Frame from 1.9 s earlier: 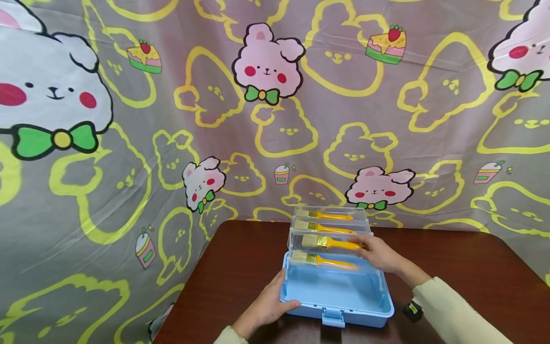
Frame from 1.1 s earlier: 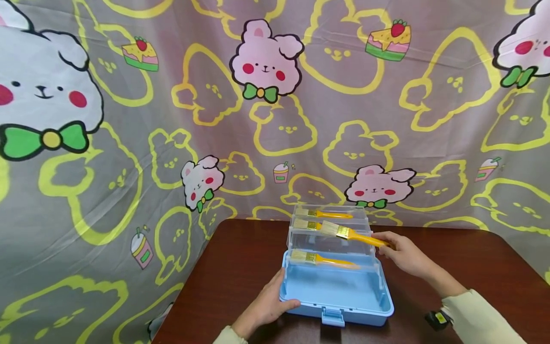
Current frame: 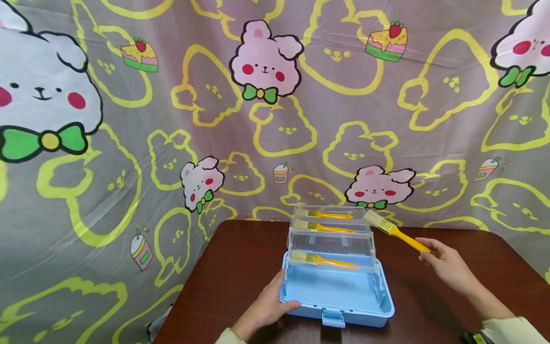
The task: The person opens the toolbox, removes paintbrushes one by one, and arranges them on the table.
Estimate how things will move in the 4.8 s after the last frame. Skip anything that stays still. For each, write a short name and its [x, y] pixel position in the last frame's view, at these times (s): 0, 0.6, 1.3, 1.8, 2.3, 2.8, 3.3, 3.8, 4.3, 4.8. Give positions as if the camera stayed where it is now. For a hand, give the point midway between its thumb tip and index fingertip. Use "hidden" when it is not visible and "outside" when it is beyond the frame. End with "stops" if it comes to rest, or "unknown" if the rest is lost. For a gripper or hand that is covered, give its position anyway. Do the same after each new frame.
yellow-handled paintbrush: [397, 232] [404, 244] [411, 259] [408, 262] [407, 265] [407, 265] [404, 267] stops
right hand: [418, 246] [429, 257] [430, 270] [424, 278] [418, 284] [415, 284] [411, 284] [408, 284] [409, 284] [410, 272]

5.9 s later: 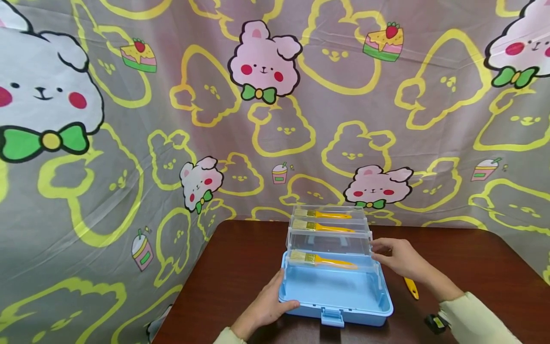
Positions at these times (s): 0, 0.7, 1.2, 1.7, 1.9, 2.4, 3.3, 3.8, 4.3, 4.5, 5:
yellow-handled paintbrush: [321, 260] [321, 260] [321, 260] [321, 260] [321, 260] [321, 259] [322, 255] [326, 254] [333, 252] [337, 249] [351, 241]
right hand: [370, 252] [348, 262] [344, 265] [343, 264] [342, 263] [339, 263] [339, 256] [343, 253] [351, 250] [355, 247] [372, 242]

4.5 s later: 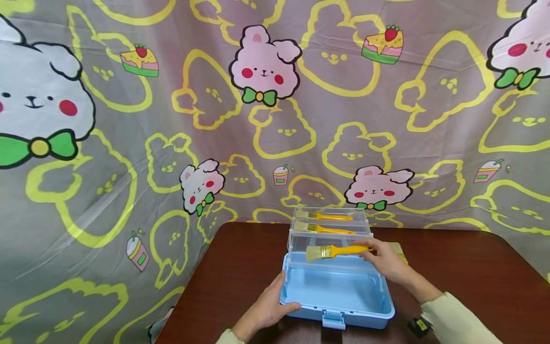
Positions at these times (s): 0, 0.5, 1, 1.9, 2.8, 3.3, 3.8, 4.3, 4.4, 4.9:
yellow-handled paintbrush: [338, 251] [352, 244] [373, 242] [411, 244] [431, 252] [437, 255] [439, 259] [438, 263] [436, 264] [432, 266]
right hand: [356, 250] [373, 244] [395, 242] [436, 251] [458, 263] [464, 267] [465, 272] [462, 279] [460, 280] [445, 284]

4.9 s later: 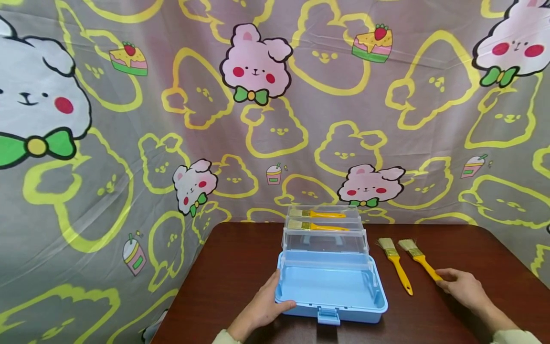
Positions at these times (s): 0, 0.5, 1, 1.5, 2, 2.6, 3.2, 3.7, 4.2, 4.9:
yellow-handled paintbrush: [423, 261] [420, 261] [417, 261] [415, 261] [413, 264] [412, 266] [404, 254] stops
right hand: [436, 278] [429, 279] [425, 281] [424, 283] [425, 283] [424, 279] [411, 253] [384, 235] [362, 225] [348, 223]

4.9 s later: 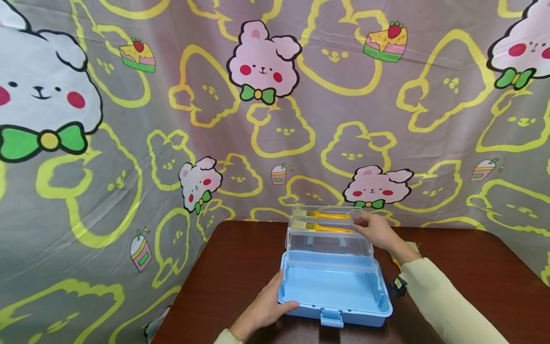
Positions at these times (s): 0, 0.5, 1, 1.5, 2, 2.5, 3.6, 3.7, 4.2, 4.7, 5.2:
yellow-handled paintbrush: [322, 228] [322, 228] [322, 229] [322, 228] [322, 228] [322, 227] [321, 227] [321, 227] [324, 225] [332, 224] [348, 222]
right hand: [353, 225] [347, 228] [345, 230] [344, 232] [344, 232] [344, 231] [336, 231] [336, 231] [341, 227] [351, 226] [368, 226]

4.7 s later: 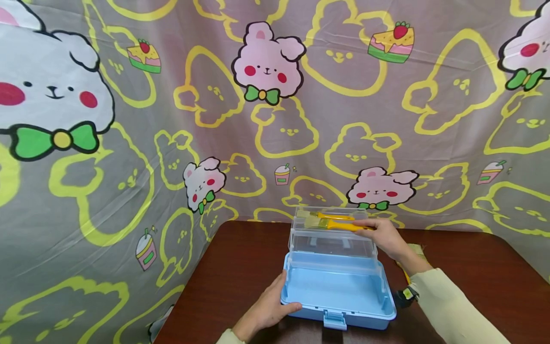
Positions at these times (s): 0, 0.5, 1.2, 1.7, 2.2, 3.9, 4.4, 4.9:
yellow-handled paintbrush: [336, 225] [351, 223] [381, 227] [405, 225] [420, 232] [457, 257] [463, 264] [460, 266]
right hand: [354, 227] [372, 227] [407, 235] [429, 236] [446, 244] [478, 269] [487, 277] [482, 284]

